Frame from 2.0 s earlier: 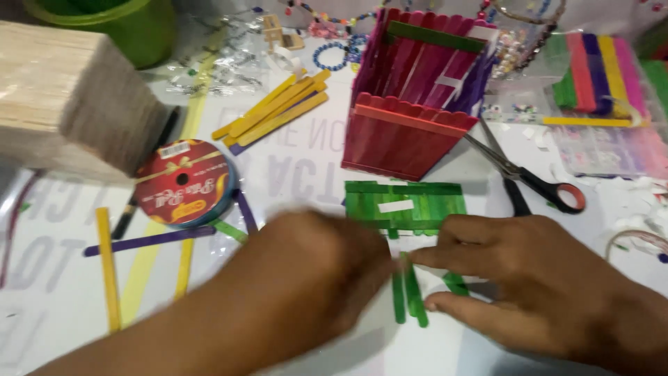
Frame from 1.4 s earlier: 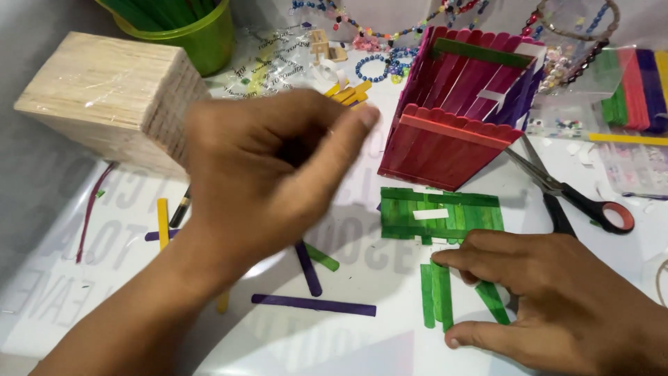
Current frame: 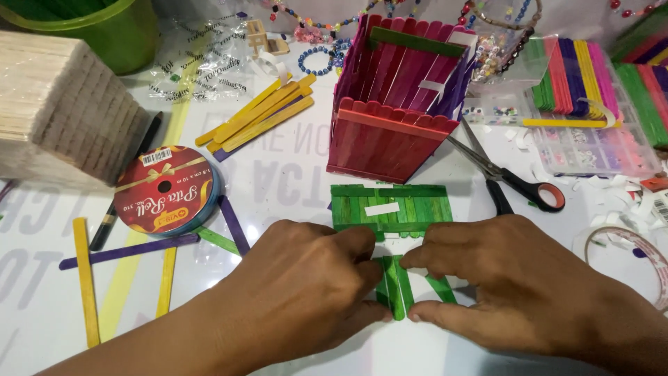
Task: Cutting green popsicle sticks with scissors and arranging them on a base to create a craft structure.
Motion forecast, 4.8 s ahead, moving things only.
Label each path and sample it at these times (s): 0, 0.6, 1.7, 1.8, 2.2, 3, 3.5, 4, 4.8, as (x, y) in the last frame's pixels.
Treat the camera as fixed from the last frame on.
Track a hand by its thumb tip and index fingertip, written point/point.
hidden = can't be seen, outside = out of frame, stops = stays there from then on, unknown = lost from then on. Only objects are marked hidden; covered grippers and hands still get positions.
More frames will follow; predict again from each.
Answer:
short green popsicle stick: (383, 291) (384, 292) (382, 290) (382, 290) (380, 293) (366, 288) (377, 290) (379, 290) (378, 300)
left hand: (387, 311)/(352, 284) (392, 305)/(361, 285) (396, 320)/(358, 282) (396, 321)/(360, 281) (398, 327)/(360, 277) (350, 315)/(365, 268) (364, 313)/(358, 272) (375, 319)/(353, 279) (386, 315)/(366, 280)
right hand: (417, 313)/(401, 270) (413, 316)/(401, 273) (405, 332)/(391, 263) (405, 332)/(392, 263) (405, 331)/(393, 262) (421, 337)/(392, 257) (406, 328)/(391, 263) (399, 327)/(392, 265) (400, 331)/(388, 265)

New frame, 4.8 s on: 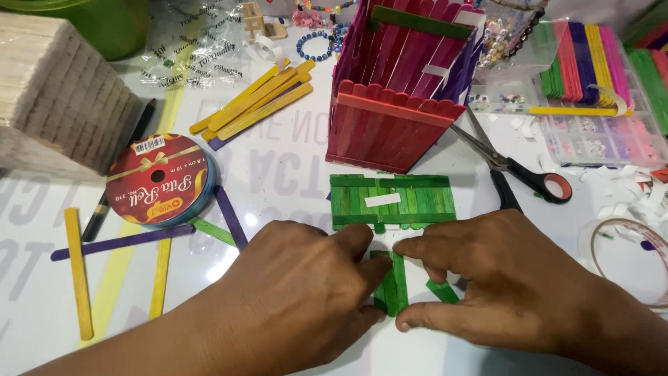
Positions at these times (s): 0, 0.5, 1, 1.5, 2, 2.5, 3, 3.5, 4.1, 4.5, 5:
short green popsicle stick: (441, 294) (441, 294) (441, 294) (441, 294) (441, 294) (449, 277) (422, 275) (413, 280) stops
short green popsicle stick: (448, 290) (448, 290) (449, 286) (472, 298) (518, 298) (516, 313) (516, 313) (516, 313) (516, 313) (516, 313) (486, 294)
left hand: (387, 309)/(367, 274) (384, 312)/(366, 273) (382, 313)/(368, 271) (382, 312)/(375, 260) (383, 315)/(372, 260) (382, 314)/(371, 265) (388, 317)/(356, 288) (384, 304)/(357, 289) (386, 309)/(360, 288) (387, 313)/(368, 277) (378, 289)/(355, 261)
right hand: (402, 325)/(390, 257) (438, 281)/(423, 245) (458, 307)/(430, 263) (467, 287)/(479, 284) (510, 311)/(464, 267) (447, 311)/(459, 269) (427, 303)/(429, 269) (419, 310)/(421, 275) (415, 306)/(420, 273) (461, 292)/(474, 254) (482, 320)/(516, 297)

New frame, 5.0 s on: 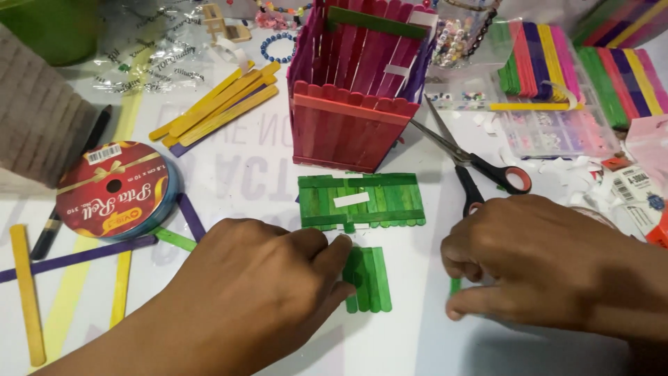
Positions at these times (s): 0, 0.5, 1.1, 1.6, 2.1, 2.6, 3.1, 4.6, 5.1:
short green popsicle stick: (351, 284) (351, 284) (351, 284) (351, 284) (351, 284) (351, 284) (354, 258) (348, 282) (347, 284)
short green popsicle stick: (362, 280) (362, 280) (362, 280) (362, 280) (362, 280) (362, 280) (365, 258) (360, 279) (360, 279)
short green popsicle stick: (455, 285) (397, 269) (393, 272) (390, 272) (390, 274) stops
left hand: (350, 286)/(326, 261) (354, 302)/(322, 266) (354, 306)/(323, 268) (358, 303)/(326, 268) (361, 312)/(335, 260) (349, 262)/(348, 244) (343, 318)/(387, 291) (369, 331)/(335, 262) (370, 329)/(339, 264)
right hand: (453, 310)/(483, 286) (405, 287)/(398, 271) (402, 297)/(395, 266) (398, 297)/(393, 269) (400, 289)/(397, 262) (420, 259)/(412, 247) (419, 258)/(423, 256) (395, 255)/(357, 238) (393, 255)/(359, 240)

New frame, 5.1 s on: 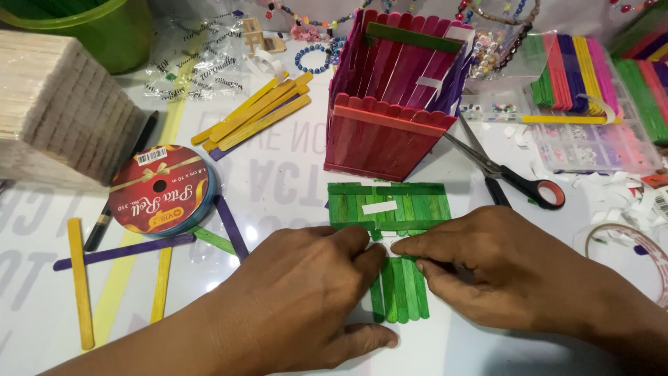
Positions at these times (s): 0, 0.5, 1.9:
right hand: (422, 268)/(388, 251) (433, 299)/(418, 264) (426, 298)/(414, 261)

